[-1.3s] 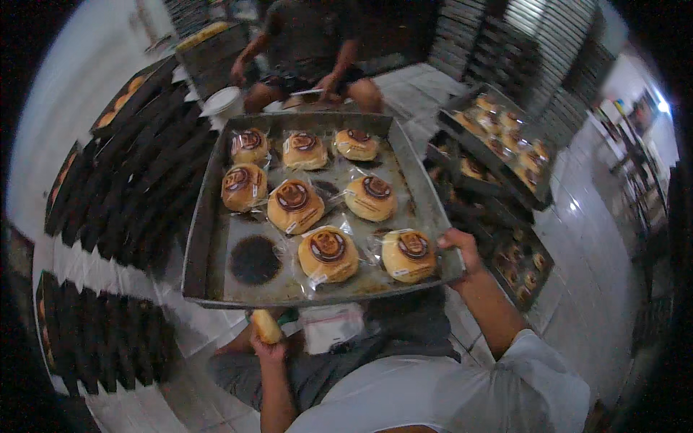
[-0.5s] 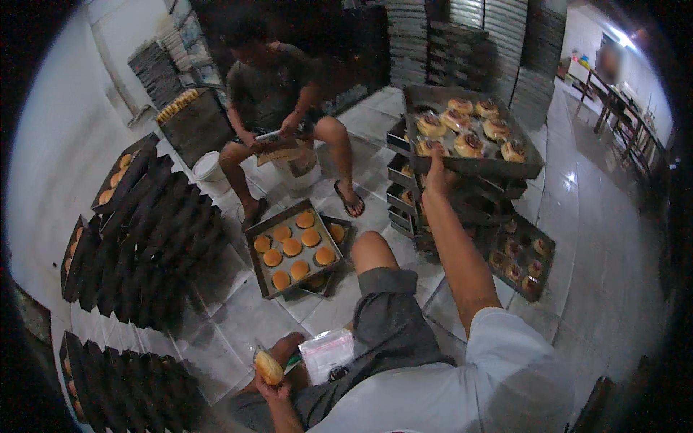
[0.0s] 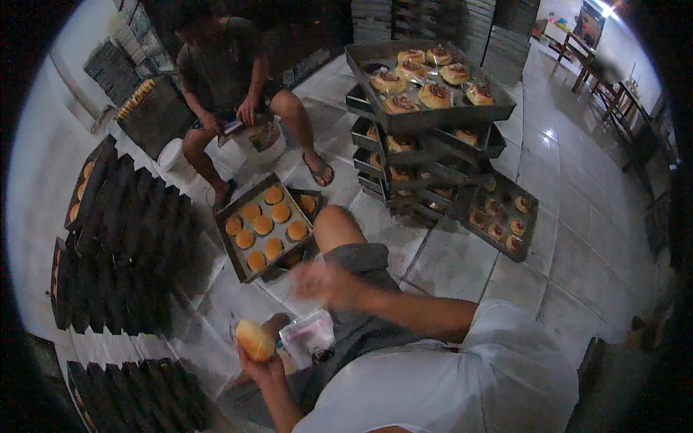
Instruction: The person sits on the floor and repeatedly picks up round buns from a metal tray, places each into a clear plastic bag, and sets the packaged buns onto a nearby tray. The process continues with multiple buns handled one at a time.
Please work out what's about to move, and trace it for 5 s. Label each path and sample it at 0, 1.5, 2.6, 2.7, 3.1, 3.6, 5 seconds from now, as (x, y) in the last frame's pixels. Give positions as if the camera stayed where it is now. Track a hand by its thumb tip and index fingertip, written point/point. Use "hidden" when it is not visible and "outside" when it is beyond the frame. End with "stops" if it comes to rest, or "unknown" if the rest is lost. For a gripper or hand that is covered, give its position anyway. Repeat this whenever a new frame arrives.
round golden bun: (254, 340) (244, 303) (275, 324) (257, 314) (274, 316) (281, 305) (345, 303)
clear printed plastic bag: (240, 330) (207, 322) (275, 330) (259, 317) (284, 326) (284, 317) (339, 295)
left hand: (236, 342)/(247, 329) (227, 331)/(238, 317) (271, 336)/(289, 333) (256, 354)/(280, 340) (233, 331)/(261, 294) (253, 309)/(270, 289) (313, 290)/(317, 293)
right hand: (297, 293)/(297, 277) (246, 305)/(243, 291) (274, 309)/(272, 304) (270, 319)/(267, 311) (308, 321)/(304, 311) (315, 358)/(307, 354) (341, 275)/(344, 277)

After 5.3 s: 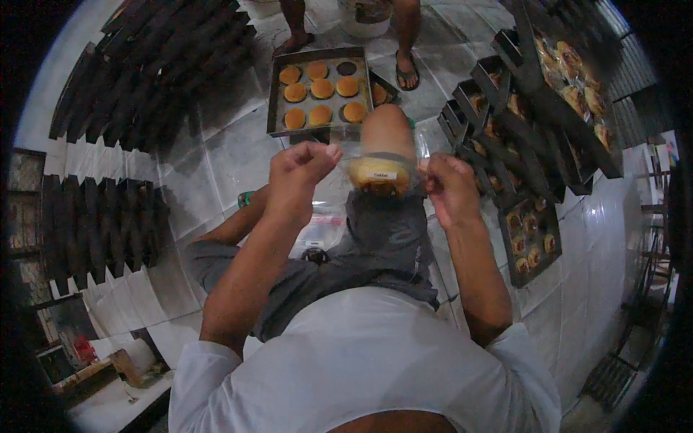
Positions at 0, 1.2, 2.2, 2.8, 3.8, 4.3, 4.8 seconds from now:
round golden bun: (379, 175) (392, 222) (398, 200) (596, 18) (546, 33) stops
clear printed plastic bag: (379, 170) (391, 212) (400, 197) (596, 18) (546, 33) stops
left hand: (332, 159)/(331, 168) (368, 191)/(369, 197) (371, 219)/(364, 220) (307, 242)/(301, 232) (300, 244)/(293, 221) (300, 239)/(299, 232) (300, 261)/(289, 260)
right hand: (426, 170)/(428, 176) (424, 190)/(419, 193) (402, 217)/(406, 192) (594, 31)/(604, 22) (559, 115)/(579, 126) (545, 107)/(570, 114) (289, 228)/(295, 222)

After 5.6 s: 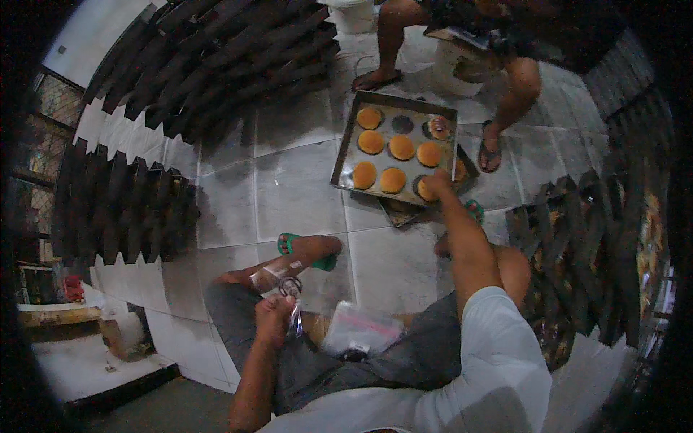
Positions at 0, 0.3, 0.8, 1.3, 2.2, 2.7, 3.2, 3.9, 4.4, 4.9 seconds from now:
round golden bun: (429, 188) (411, 195) (308, 248) (347, 305) (359, 289) (377, 304) (426, 342) (440, 320) (433, 329) (447, 191)
clear printed plastic bag: (281, 290) (277, 300) (280, 237) (312, 235) (358, 279) (381, 287) (427, 334) (438, 304) (435, 321) (444, 185)
left hand: (288, 300)/(288, 299) (284, 292)/(289, 303) (249, 261)/(267, 271) (318, 322)/(309, 283) (302, 322)/(349, 313) (316, 341)/(394, 324) (352, 371)/(437, 357) (425, 323)/(418, 328) (405, 359)/(400, 357) (361, 338)/(367, 322)
right hand: (422, 179)/(433, 175) (408, 194)/(415, 191) (308, 258)/(317, 235) (360, 344)/(338, 319) (361, 333)/(368, 323) (346, 401)/(353, 396) (441, 406)/(457, 386) (495, 332)/(491, 339) (467, 355)/(469, 352) (456, 254)/(466, 225)

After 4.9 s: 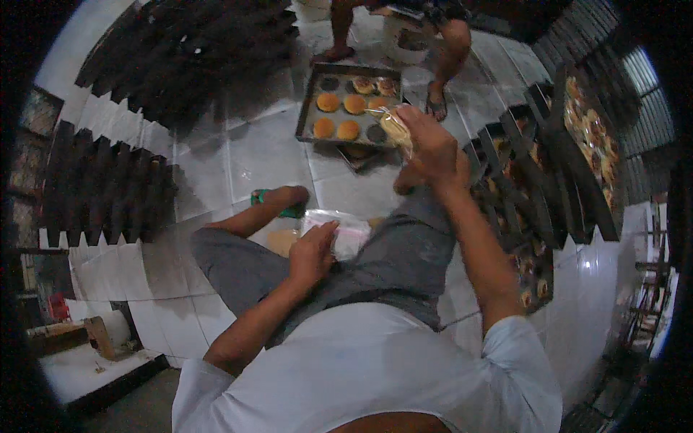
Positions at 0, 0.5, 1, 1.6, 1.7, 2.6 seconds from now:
round golden bun: (396, 128) (378, 130) stops
clear printed plastic bag: (394, 126) (378, 130) stops
round golden bun: (348, 130) (348, 130) (348, 130) (346, 144) (347, 137) (300, 169)
clear printed plastic bag: hidden (324, 234) (275, 172) (284, 191) (284, 194) (251, 160)
left hand: (330, 243)/(334, 226) (328, 266)/(321, 264) (277, 176)/(283, 186) (283, 192)/(288, 202) (272, 181)/(280, 189) (271, 179)/(278, 166)
right hand: (399, 146)/(400, 117) (341, 265)/(340, 251) (326, 188)/(337, 188) (341, 137)/(352, 133) (338, 137)/(348, 133) (294, 171)/(293, 159)

